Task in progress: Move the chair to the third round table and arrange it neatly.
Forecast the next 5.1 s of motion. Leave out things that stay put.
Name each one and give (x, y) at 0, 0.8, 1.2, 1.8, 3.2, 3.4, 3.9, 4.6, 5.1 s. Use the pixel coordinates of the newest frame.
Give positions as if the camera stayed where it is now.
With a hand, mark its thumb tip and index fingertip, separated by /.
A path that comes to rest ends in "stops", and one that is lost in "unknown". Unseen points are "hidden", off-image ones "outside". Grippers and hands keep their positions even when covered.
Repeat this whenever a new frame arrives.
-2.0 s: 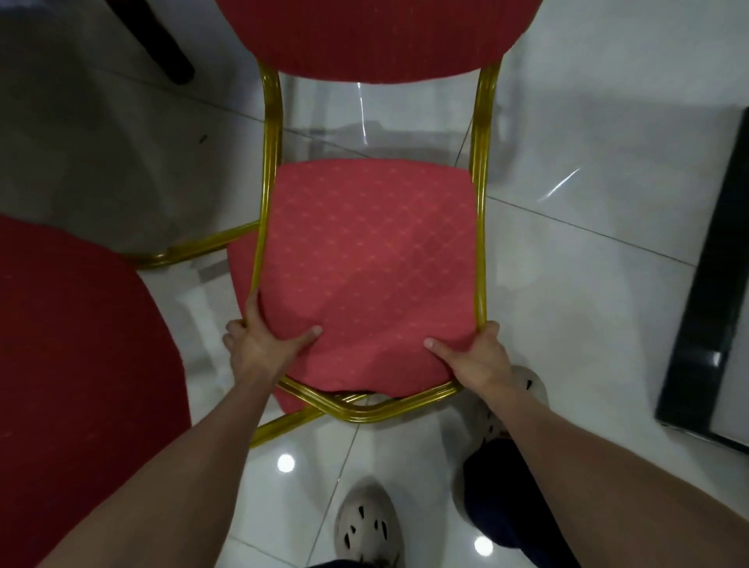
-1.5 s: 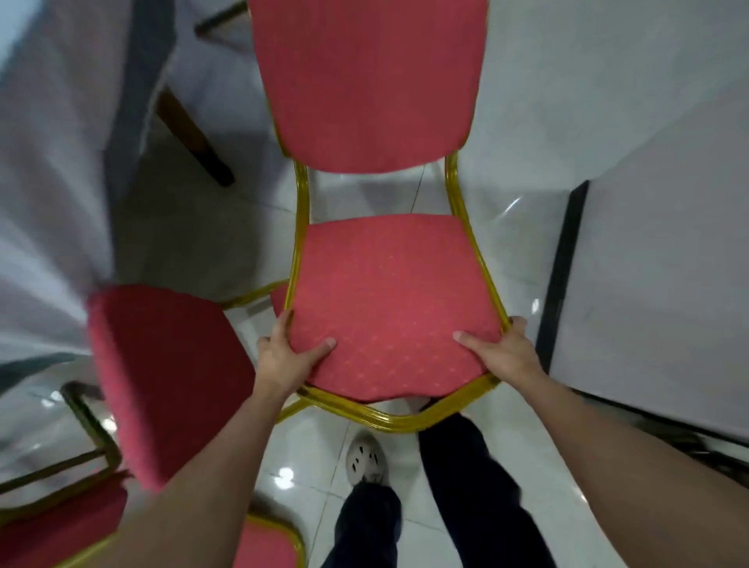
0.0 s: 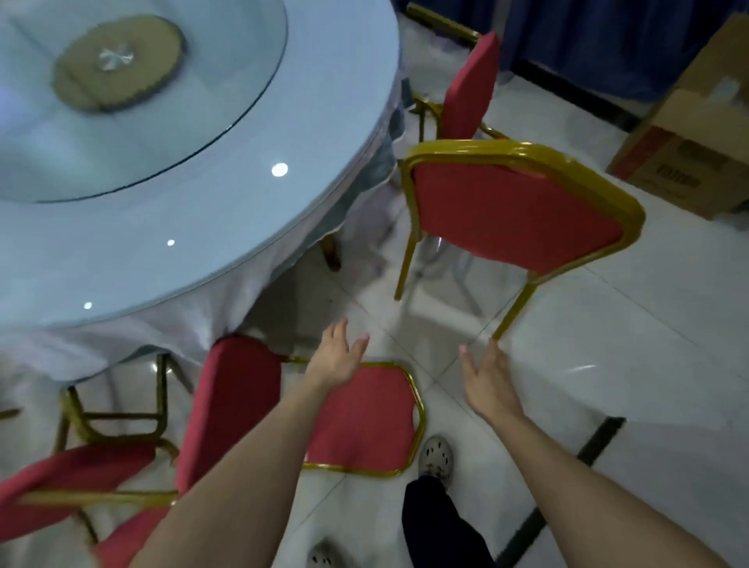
red banquet chair with gold frame: (310, 410) (310, 410) (310, 410) (310, 410) (377, 442) (349, 451) (284, 507) (211, 497) (204, 460)
left hand: (365, 335)/(343, 321) outside (178, 554)/(186, 542) (354, 436)/(336, 415) (434, 478)/(414, 436) (458, 528)/(446, 474) outside outside outside
right hand: (463, 346)/(493, 342) outside/(211, 567) (265, 547)/(298, 519) (405, 440)/(426, 431) (536, 531)/(540, 532) (521, 540)/(529, 542) outside outside outside

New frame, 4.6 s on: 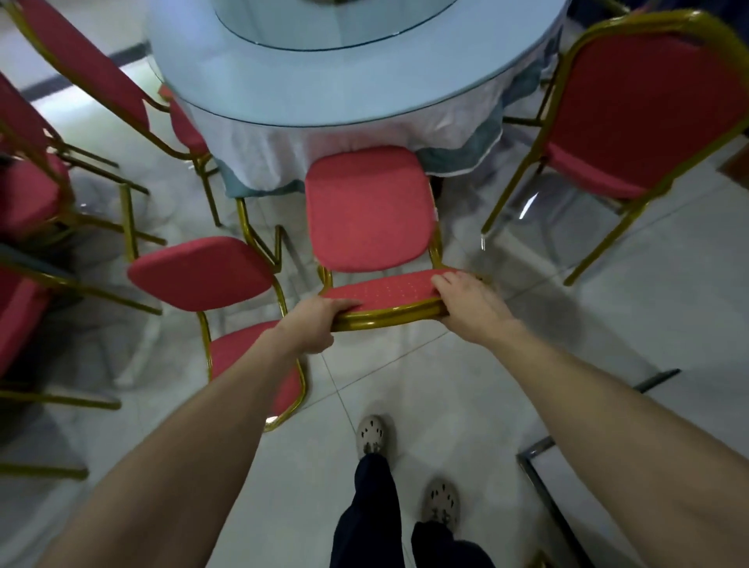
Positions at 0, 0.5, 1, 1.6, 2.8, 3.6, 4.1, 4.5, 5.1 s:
red banquet chair with gold frame: (374, 240) (387, 216) (394, 203) (401, 213) stops
red banquet chair with gold frame: (222, 305) (222, 305) (222, 305) (222, 305) (254, 334) (198, 358) (118, 316) (105, 280) (115, 235)
left hand: (323, 327)/(361, 298) (324, 245)/(346, 242) (334, 203)/(352, 200) (222, 293)/(228, 268) (238, 406)/(215, 384) (154, 460)/(142, 429) outside (17, 345)/(10, 321) (24, 259)/(18, 253)
right hand: (427, 314)/(436, 289) (412, 241)/(435, 229) (406, 177)/(436, 183) (272, 273)/(288, 289) (266, 391)/(302, 367) (210, 434)/(256, 398) (81, 378)/(153, 374) (55, 339)/(120, 334) (61, 244)/(132, 249)

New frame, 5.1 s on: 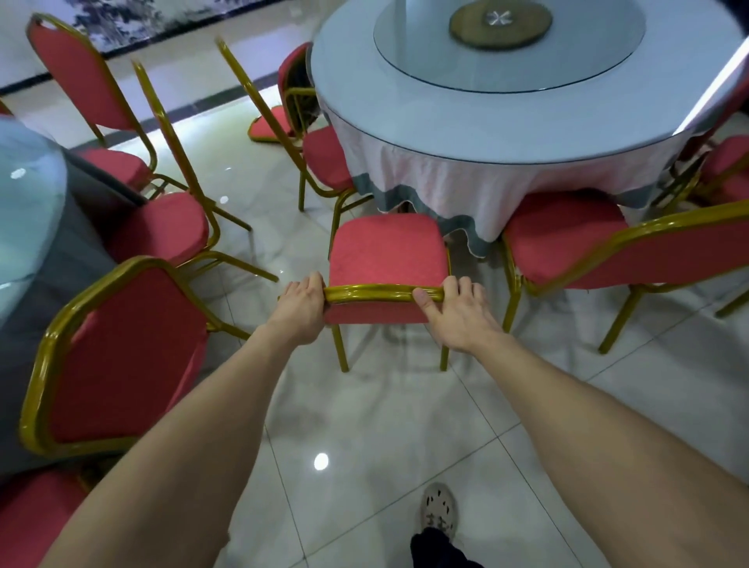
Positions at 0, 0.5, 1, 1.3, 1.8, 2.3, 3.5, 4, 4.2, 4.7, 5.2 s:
red banquet chair with gold frame: (386, 275) (388, 262) (384, 257) (379, 248) (384, 234) (388, 231) (414, 222) (414, 222) (414, 222) hidden hidden
left hand: (324, 304)/(320, 297) (322, 278)/(323, 262) (310, 259)/(312, 245) (295, 234)/(298, 221) (296, 207)/(304, 188) (300, 202)/(306, 185) (396, 174)/(407, 175) (724, 148)/(726, 153) outside outside outside
right hand: (418, 288)/(446, 291) (416, 258)/(443, 272) (381, 263)/(421, 272) (361, 245)/(401, 257) (359, 223)/(392, 235) (359, 216)/(392, 229) (484, 231)/(503, 222) outside outside outside outside

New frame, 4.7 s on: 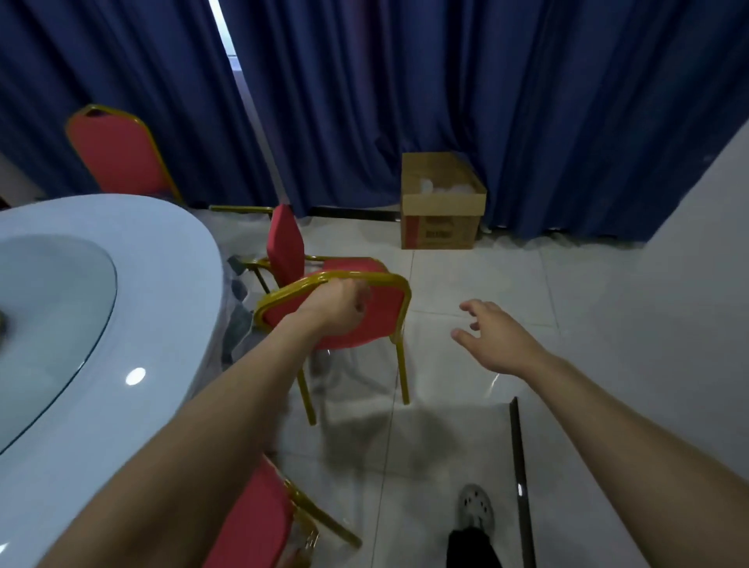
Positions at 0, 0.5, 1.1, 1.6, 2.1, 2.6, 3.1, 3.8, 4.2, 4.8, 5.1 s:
red banquet chair with gold frame: (298, 248) (298, 248) (298, 248) (298, 248) (298, 248) (326, 275) (322, 227) (265, 163) (232, 168) (265, 297) (265, 297)
left hand: (356, 305)/(367, 296) (373, 215)/(374, 213) (351, 176)/(349, 177) (340, 197)/(332, 204) (357, 260)/(346, 279) (366, 288)/(347, 305) (365, 241)/(349, 259) (282, 155)/(286, 173) (235, 165)/(242, 176) (180, 140)/(182, 141) (155, 133)/(155, 137)
right hand: (451, 329)/(462, 304) (438, 216)/(440, 206) (389, 162)/(387, 161) (358, 182)/(350, 182) (361, 245)/(351, 243) (365, 268)/(359, 260) (360, 214)/(354, 210) (287, 125)/(288, 139) (244, 124)/(251, 138) (192, 122)/(193, 125) (165, 125)/(162, 128)

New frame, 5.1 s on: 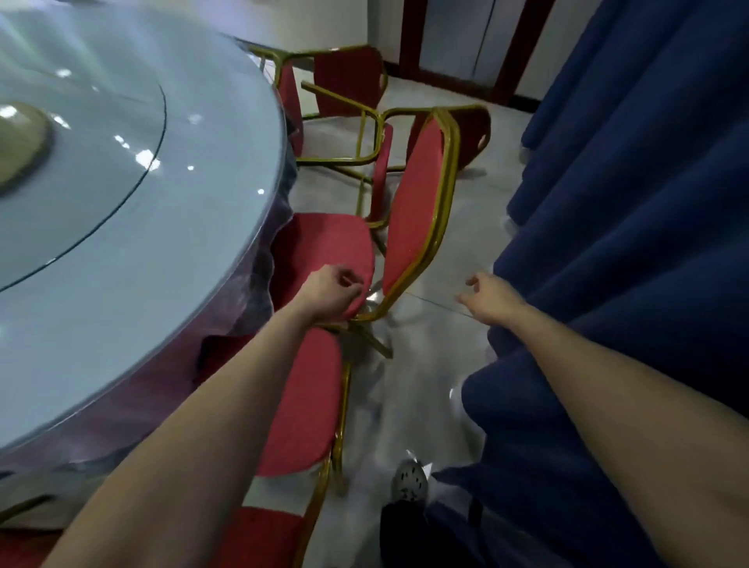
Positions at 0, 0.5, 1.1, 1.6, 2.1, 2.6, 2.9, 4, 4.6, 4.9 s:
red banquet chair with gold frame: (328, 88) (328, 88) (328, 88) (328, 88) (328, 88) (328, 88) (328, 88) (300, 83) (299, 71) (304, 54)
left hand: (358, 289)/(360, 288) (417, 158)/(414, 164) (416, 92)/(414, 97) (421, 54)/(418, 61) (409, 18)/(408, 25) (399, 25)/(398, 31) (441, 49)/(440, 54) (356, 69)/(357, 74) (339, 36)/(341, 53) (340, 16)/(326, 28)
right hand: (455, 292)/(467, 281) (490, 183)/(502, 170) (486, 98)/(489, 92) (476, 52)/(475, 50) (448, 15)/(445, 15) (423, 19)/(413, 24) (442, 32)/(429, 42) (359, 54)/(358, 51) (359, 35)/(361, 33) outside

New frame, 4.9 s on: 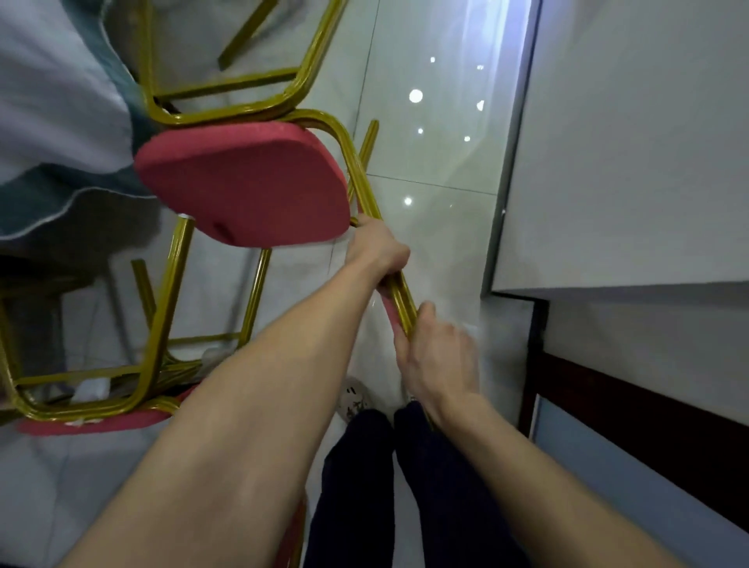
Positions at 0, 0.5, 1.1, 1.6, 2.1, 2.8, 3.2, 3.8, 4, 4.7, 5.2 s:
red banquet chair with gold frame: (304, 187) (296, 183) (301, 123) (315, 50) outside outside (264, 8) stops
left hand: (393, 251)/(353, 223) (357, 218)/(348, 216) (428, 126)/(406, 126) outside outside outside outside outside outside outside outside
right hand: (394, 317)/(415, 324) (445, 399)/(454, 378) (407, 337)/(424, 342) outside outside outside outside outside outside outside outside

